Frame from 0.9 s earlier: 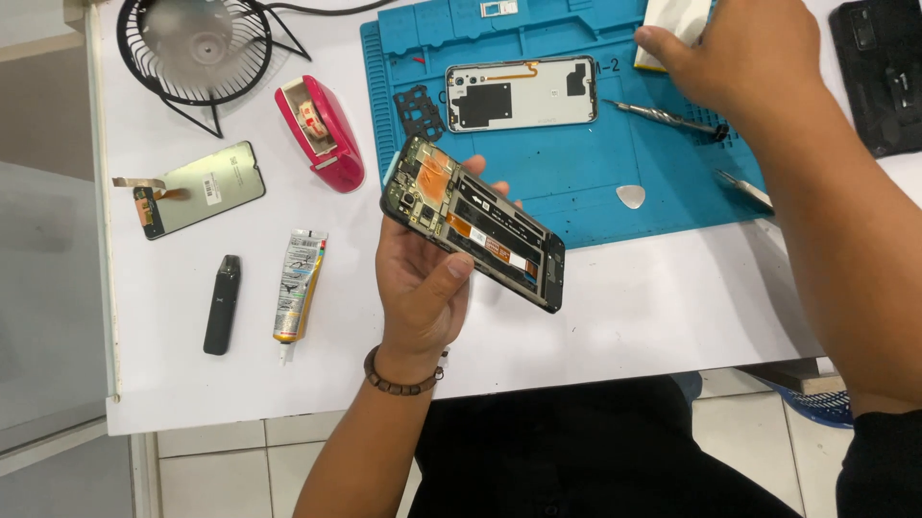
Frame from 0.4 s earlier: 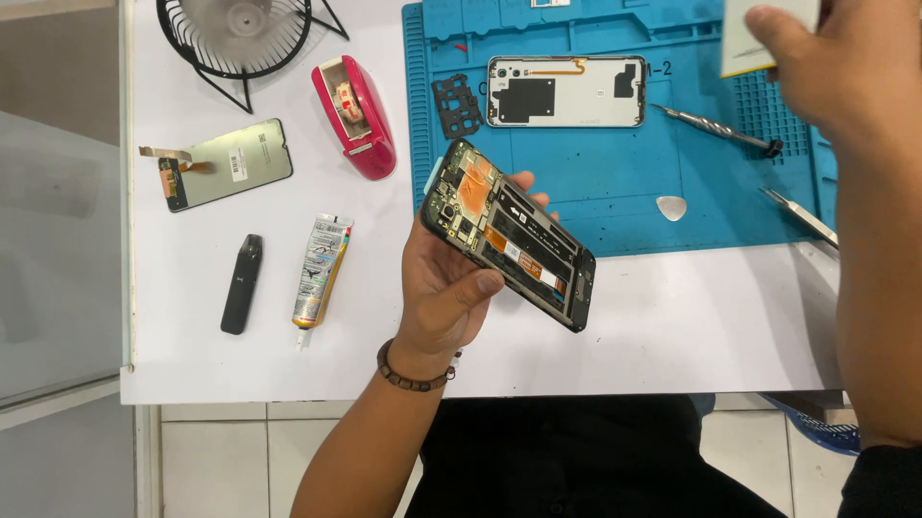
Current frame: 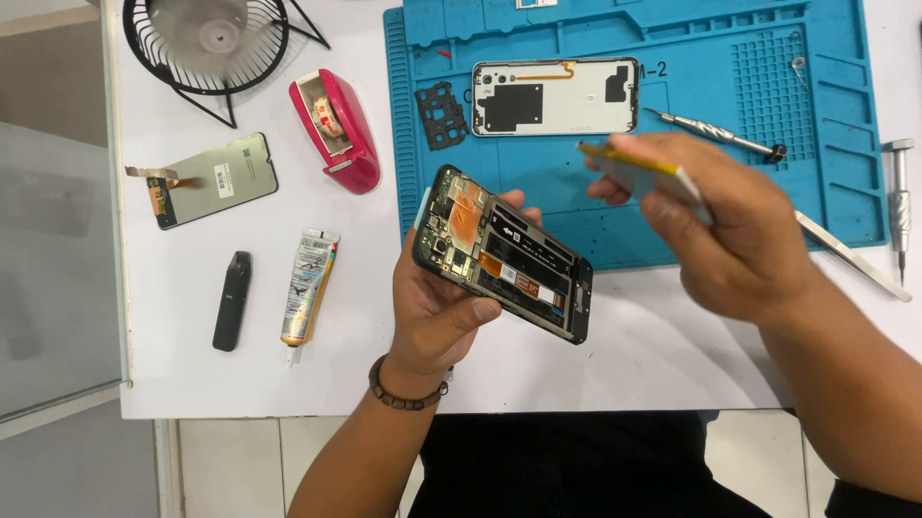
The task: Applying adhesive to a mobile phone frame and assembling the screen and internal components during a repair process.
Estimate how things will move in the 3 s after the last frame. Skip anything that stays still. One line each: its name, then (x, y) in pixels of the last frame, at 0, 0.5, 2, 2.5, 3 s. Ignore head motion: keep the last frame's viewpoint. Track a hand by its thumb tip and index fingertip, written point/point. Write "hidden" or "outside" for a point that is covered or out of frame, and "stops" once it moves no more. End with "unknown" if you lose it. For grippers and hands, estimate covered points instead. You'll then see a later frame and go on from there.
opened phone frame with exposed circuit board: (503, 255) (526, 254) (534, 259) stops
silver phone battery with yellow edge: (648, 176) (574, 266) (571, 273) stops
left hand: (496, 304)/(471, 201) (522, 311)/(494, 191) (537, 319)/(517, 205) stops
right hand: (655, 196)/(620, 144) (566, 321)/(553, 220) (563, 319)/(539, 234) stops

